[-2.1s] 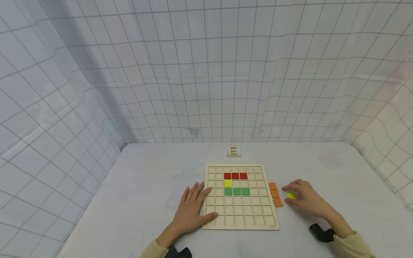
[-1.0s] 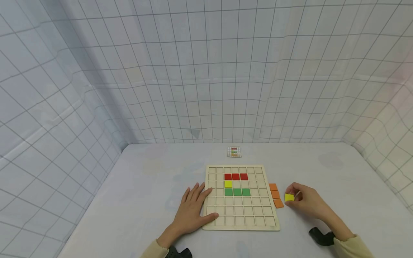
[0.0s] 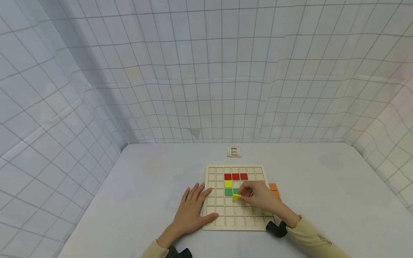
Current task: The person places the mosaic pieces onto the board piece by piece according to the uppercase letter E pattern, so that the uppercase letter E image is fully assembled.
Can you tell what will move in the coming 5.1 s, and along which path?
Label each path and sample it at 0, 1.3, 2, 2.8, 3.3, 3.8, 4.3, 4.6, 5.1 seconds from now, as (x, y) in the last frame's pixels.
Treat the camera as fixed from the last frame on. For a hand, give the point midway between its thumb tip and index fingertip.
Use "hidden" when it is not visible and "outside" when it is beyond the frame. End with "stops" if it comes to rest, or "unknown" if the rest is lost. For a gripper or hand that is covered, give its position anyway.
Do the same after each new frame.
yellow square tile: (237, 196) (228, 201) stops
orange square tile: (273, 187) (273, 187) (273, 187) (275, 187) (254, 196) (231, 208) stops
right hand: (232, 198) (227, 202) (264, 189) (267, 188) (247, 197) (225, 208) (225, 209) (226, 210) (228, 212)

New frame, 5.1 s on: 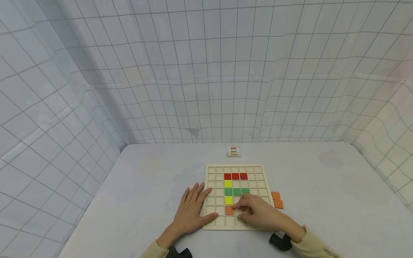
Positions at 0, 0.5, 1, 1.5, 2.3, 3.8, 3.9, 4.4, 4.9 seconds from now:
orange square tile: (276, 196) (276, 196) (276, 196) (278, 196) (247, 208) (238, 210) stops
right hand: (228, 212) (261, 193) (269, 197) (270, 197) (241, 209) (238, 215) (242, 213) (267, 199) (271, 206)

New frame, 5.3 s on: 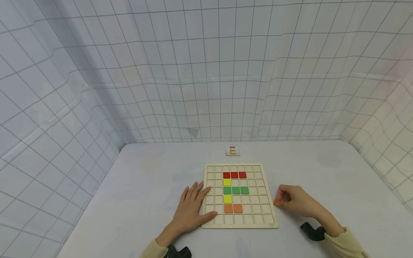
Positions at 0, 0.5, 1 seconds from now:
orange square tile: (277, 202) (258, 205) (247, 208)
right hand: (271, 202) (249, 206) (241, 208)

